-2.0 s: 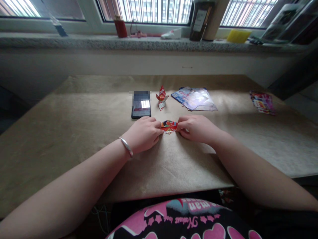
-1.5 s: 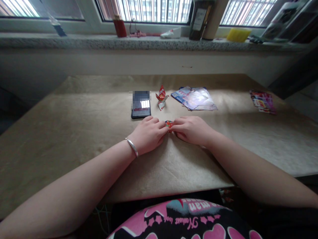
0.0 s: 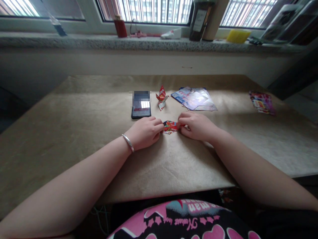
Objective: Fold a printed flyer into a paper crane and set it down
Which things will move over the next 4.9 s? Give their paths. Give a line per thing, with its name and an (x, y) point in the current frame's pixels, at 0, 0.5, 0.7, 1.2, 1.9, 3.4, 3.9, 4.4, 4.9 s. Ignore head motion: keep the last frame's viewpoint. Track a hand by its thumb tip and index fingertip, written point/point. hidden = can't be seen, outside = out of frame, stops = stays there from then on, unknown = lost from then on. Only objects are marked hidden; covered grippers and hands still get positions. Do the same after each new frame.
left hand: (160, 132)/(162, 131) (163, 132)/(168, 131) (160, 131)/(167, 129) (162, 132)/(167, 128) (165, 139)/(166, 130) (167, 132)/(166, 131) (166, 132)/(163, 132) stops
right hand: (182, 128)/(178, 129) (178, 127)/(175, 128) (177, 129)/(174, 131) (177, 128)/(173, 129) (172, 133)/(170, 133) (172, 133)/(170, 132) (169, 134)/(167, 132) (169, 133)/(168, 133) (169, 131)/(170, 132)

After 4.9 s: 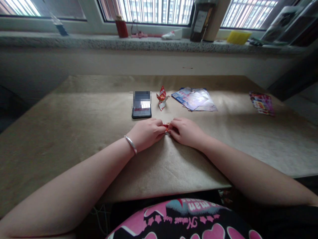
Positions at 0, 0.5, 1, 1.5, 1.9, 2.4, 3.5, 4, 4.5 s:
right hand: (170, 131)/(170, 132) (171, 130)/(174, 133) (172, 129)/(175, 132) (172, 128)/(175, 130) (172, 128)/(174, 130) (175, 130)/(173, 132) (179, 132)/(177, 134) (182, 132)/(179, 135) (175, 132)/(173, 134)

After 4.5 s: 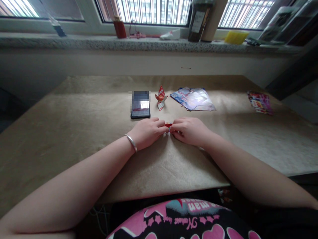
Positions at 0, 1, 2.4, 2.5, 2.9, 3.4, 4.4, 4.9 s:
left hand: (164, 132)/(166, 132) (161, 133)/(164, 133) (162, 129)/(166, 123) (162, 130)/(165, 123) (161, 131)/(164, 125) (160, 130)/(165, 122) (165, 133)/(166, 130) (165, 131)/(167, 131)
right hand: (174, 132)/(172, 134) (176, 132)/(174, 134) (173, 128)/(171, 124) (172, 129)/(171, 124) (172, 130)/(169, 124) (174, 125)/(174, 125) (171, 130)/(170, 130) (170, 133)/(172, 132)

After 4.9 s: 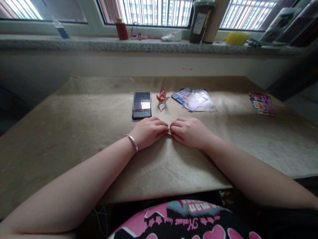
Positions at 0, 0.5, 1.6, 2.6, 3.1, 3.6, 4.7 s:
left hand: (167, 132)/(168, 131) (166, 133)/(166, 134) (167, 134)/(162, 134) (163, 133)/(163, 133) (166, 133)/(164, 133) (165, 133)/(163, 134) (165, 135)/(166, 135)

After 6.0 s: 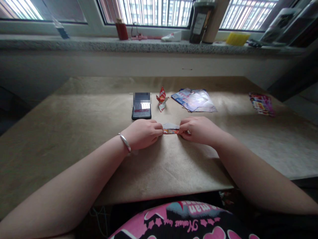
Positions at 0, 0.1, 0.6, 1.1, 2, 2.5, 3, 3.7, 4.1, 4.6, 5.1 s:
left hand: (159, 136)/(160, 137) (159, 136)/(159, 137) (162, 135)/(168, 133) (161, 135)/(167, 134) (158, 134)/(162, 136) (163, 134)/(169, 133) (163, 133)/(167, 132) (162, 132)/(166, 130) (165, 134)/(167, 129) (165, 138)/(169, 128) (162, 134)/(169, 129)
right hand: (183, 133)/(181, 136) (182, 133)/(180, 136) (177, 132)/(174, 133) (176, 132)/(173, 134) (180, 132)/(177, 134) (177, 129)/(173, 125) (177, 129)/(173, 127) (178, 129)/(171, 128) (175, 131)/(171, 130) (174, 133)/(170, 132) (172, 135)/(169, 134)

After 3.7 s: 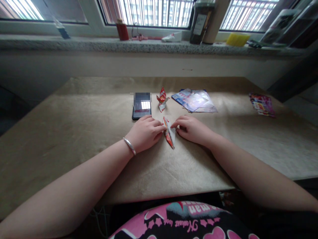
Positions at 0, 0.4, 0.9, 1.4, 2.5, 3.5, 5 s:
left hand: (163, 133)/(167, 131) (165, 134)/(168, 130) (166, 139)/(170, 129) (162, 135)/(169, 130) (165, 135)/(162, 136) stops
right hand: (179, 129)/(171, 129) (176, 131)/(172, 130) (174, 134)/(171, 133) (172, 136)/(170, 134) (171, 135)/(171, 136) (171, 130)/(174, 132) (172, 131)/(172, 133)

